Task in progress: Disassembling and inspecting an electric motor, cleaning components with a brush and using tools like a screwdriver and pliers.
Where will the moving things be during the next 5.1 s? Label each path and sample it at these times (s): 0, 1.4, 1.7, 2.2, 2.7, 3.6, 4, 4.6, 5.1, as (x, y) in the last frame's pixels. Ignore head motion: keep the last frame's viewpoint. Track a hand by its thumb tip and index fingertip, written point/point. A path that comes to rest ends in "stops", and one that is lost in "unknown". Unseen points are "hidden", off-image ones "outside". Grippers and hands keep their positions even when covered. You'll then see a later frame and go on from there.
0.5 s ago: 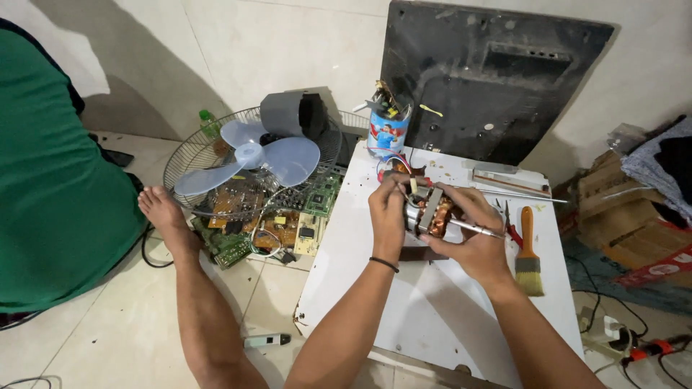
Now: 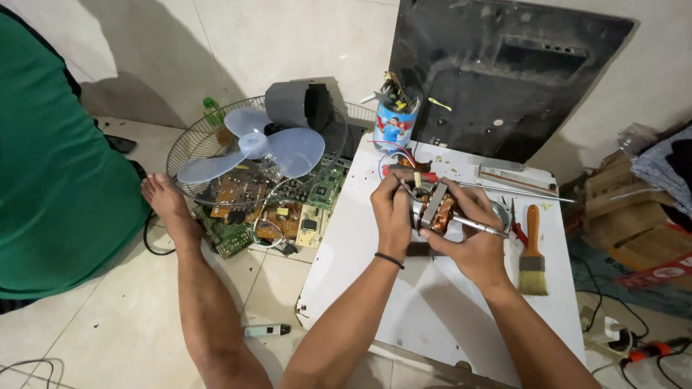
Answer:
electric motor with copper windings: (432, 209) (452, 187) (466, 186) (470, 190) (461, 187) (459, 191) (454, 190) (448, 194) (406, 179)
left hand: (406, 190)/(421, 182) (435, 178)/(431, 165) (452, 188)/(442, 165) (452, 191)/(446, 169) (441, 182)/(439, 165) (442, 183)/(437, 163) (436, 182)/(435, 163) (433, 173)/(434, 167) (380, 160)/(392, 160)
right hand: (420, 232)/(447, 180) (464, 197)/(474, 170) (485, 188)/(498, 175) (490, 185)/(495, 185) (472, 188)/(491, 177) (473, 193)/(486, 172) (463, 197)/(482, 176) (461, 205)/(470, 185) (484, 204)/(507, 185)

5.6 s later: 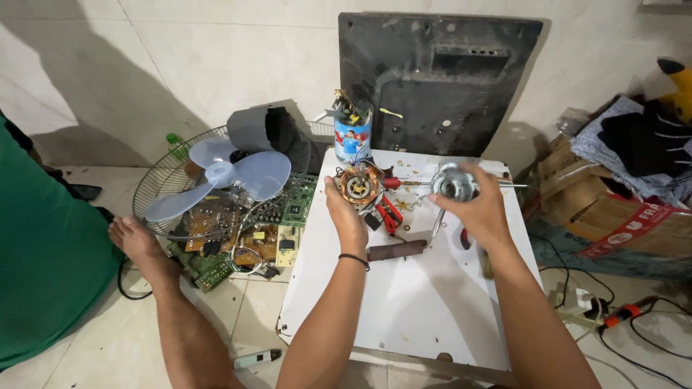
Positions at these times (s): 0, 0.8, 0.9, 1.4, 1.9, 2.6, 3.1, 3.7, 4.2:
electric motor with copper windings: (359, 187) (381, 186) (380, 185) (380, 189) (375, 189) (359, 188) stops
silver motor end cap: (454, 186) (451, 179) (447, 176) (431, 187) (427, 193) (427, 191) (430, 187) stops
left hand: (325, 174)/(343, 168) (352, 170)/(367, 169) (353, 169)/(369, 169) (363, 180)/(364, 171) (358, 184)/(361, 172) (370, 189)/(335, 169) (365, 189)/(331, 169) (362, 185)/(331, 167) (360, 185)/(329, 166)
right hand: (431, 198)/(458, 163) (478, 167)/(455, 155) (472, 163)/(451, 154) (408, 213)/(444, 165) (406, 216)/(443, 168) (407, 218)/(440, 169) (412, 216)/(444, 168) (424, 211)/(440, 162) (439, 210)/(436, 158)

